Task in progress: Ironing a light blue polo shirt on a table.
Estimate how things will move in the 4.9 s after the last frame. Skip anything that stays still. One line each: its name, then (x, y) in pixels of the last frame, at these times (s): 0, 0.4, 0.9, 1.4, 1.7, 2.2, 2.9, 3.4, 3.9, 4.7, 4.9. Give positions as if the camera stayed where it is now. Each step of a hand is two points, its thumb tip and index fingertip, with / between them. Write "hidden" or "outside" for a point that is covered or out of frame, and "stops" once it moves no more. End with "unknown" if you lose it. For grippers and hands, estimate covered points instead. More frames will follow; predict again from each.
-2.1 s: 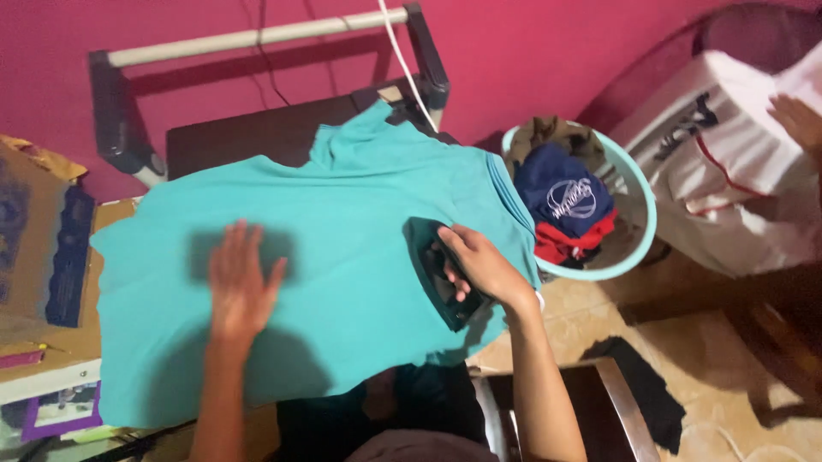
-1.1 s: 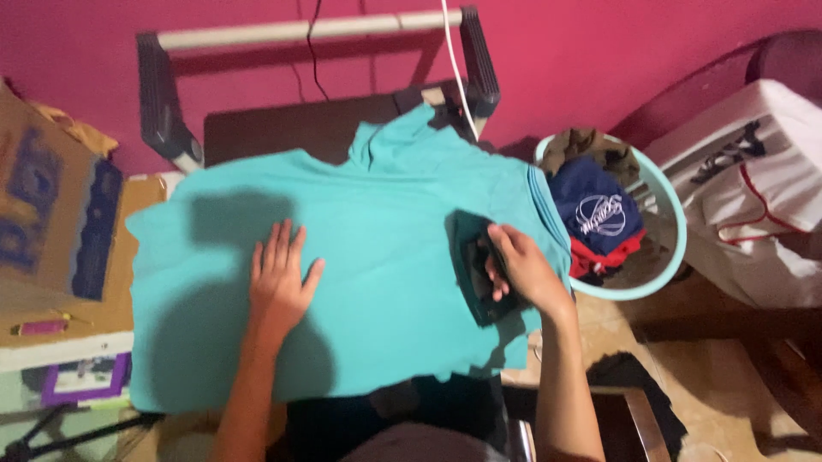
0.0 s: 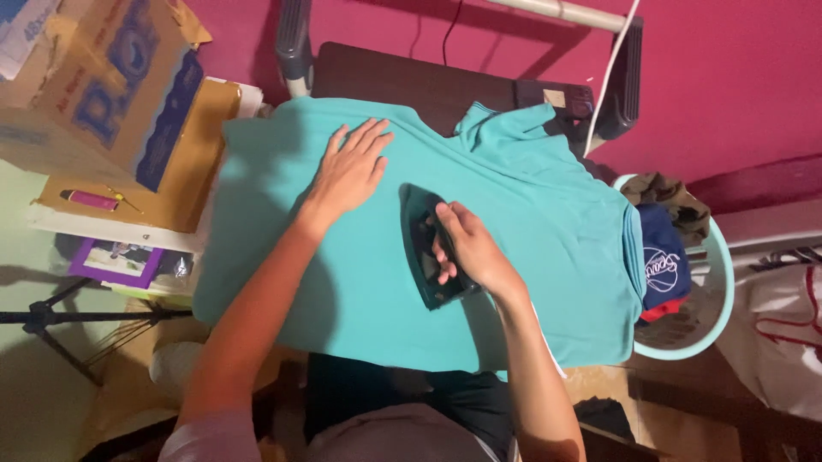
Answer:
black clothes iron: (434, 248) (396, 237) (336, 232) (270, 248) (250, 284) (247, 307) (368, 315) (520, 294) (549, 292) (587, 314) (591, 341)
left hand: (383, 161)/(391, 139) (356, 145)/(365, 135) (332, 138)/(345, 126) (323, 129)/(342, 133) (321, 128)/(333, 138) (310, 128)/(322, 132) (323, 139)/(328, 123) (322, 138)/(325, 118) (438, 259)/(439, 217) stops
right hand: (437, 208)/(432, 232) (394, 198)/(392, 222) (328, 196)/(334, 219) (258, 224)/(273, 245) (244, 275)/(251, 286) (240, 315)/(253, 320) (342, 301)/(345, 317) (529, 254)/(513, 276) (568, 253)/(545, 275) (607, 274)/(580, 297) (609, 301)/(582, 317)

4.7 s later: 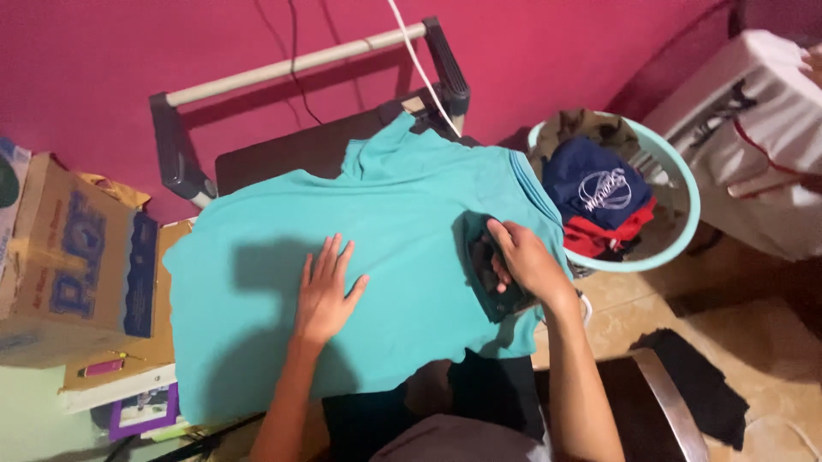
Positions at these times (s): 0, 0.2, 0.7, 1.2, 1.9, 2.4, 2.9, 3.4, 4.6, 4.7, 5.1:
black clothes iron: (497, 267) (511, 288) (576, 243) (534, 229) (506, 241) (509, 220) (503, 193) (489, 196) (595, 259) (548, 263) (484, 252)
light blue polo shirt: (366, 276) (366, 276) (345, 275) (348, 279) (357, 274) (362, 273) (363, 267) (363, 272) (343, 273) stops
left hand: (365, 280)/(352, 248) (365, 280)/(352, 248) (456, 248)/(464, 214) (396, 247)/(394, 219) (246, 295)/(218, 277) (242, 256)/(214, 235) (237, 234)/(215, 220) (236, 276)/(202, 262) (446, 237)/(448, 214) (422, 224)/(422, 203) (402, 216)/(408, 194)
right hand: (491, 226)/(488, 255) (503, 247)/(498, 271) (613, 245)/(596, 238) (538, 233)/(543, 246) (486, 267)/(524, 238) (482, 250)/(514, 227) (472, 225)/(512, 206) (483, 216)/(490, 212) (589, 274)/(611, 276) (539, 266)/(561, 262) (459, 243)/(472, 230)

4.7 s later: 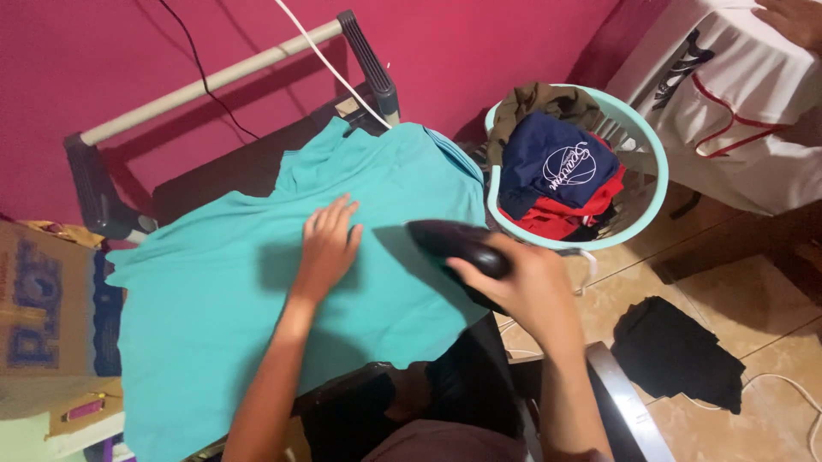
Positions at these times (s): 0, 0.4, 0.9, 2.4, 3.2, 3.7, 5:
black clothes iron: (467, 259) (419, 250) (431, 232) (428, 236) (475, 239) (474, 238) (442, 233)
left hand: (362, 226)/(360, 205) (343, 220)/(346, 197) (338, 225)/(344, 196) (318, 237)/(313, 214) (335, 234)/(338, 210) (397, 203)/(418, 185) (389, 195)/(409, 177)
right hand: (457, 265)/(482, 256) (390, 245)/(406, 229) (401, 220)/(425, 206) (410, 240)/(425, 215) (452, 245)/(464, 216) (448, 240)/(461, 219) (416, 235)/(434, 206)

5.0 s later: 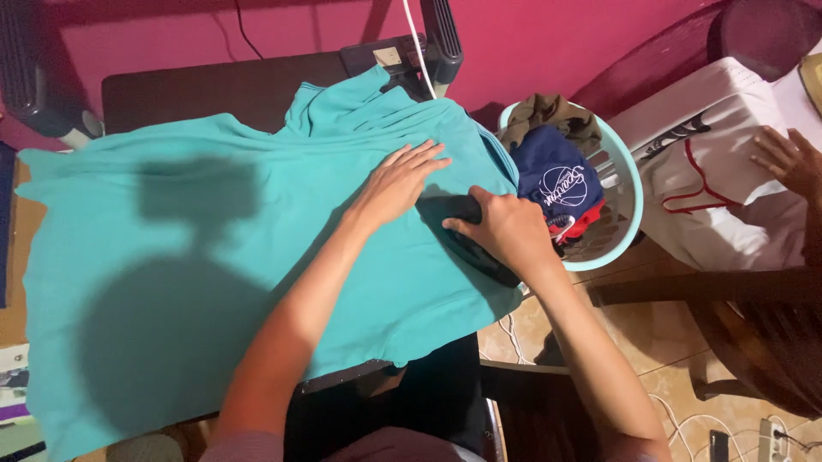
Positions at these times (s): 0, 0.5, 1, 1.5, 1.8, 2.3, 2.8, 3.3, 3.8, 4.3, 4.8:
black clothes iron: (475, 236) (460, 240) (445, 252) (425, 248) (416, 265) (423, 260) (452, 248) (462, 243) (470, 234) (472, 227) (450, 223)
left hand: (418, 178)/(446, 165) (419, 172)/(426, 166) (422, 162)/(429, 156) (310, 199)/(318, 184) (313, 199)/(321, 181) (312, 198)/(321, 180) (311, 197)/(320, 178) (312, 198)/(322, 179) (311, 200)/(321, 180) (314, 205)/(318, 179) (320, 217)/(316, 178)
right hand: (450, 232)/(470, 204) (439, 248)/(458, 219) (427, 268)/(443, 236) (401, 251)/(426, 222) (397, 275)/(417, 242) (410, 277)/(430, 247) (439, 261)/(459, 237) (452, 258)/(467, 233) (463, 250)/(466, 197) (452, 229)/(467, 192) (447, 205)/(451, 186)

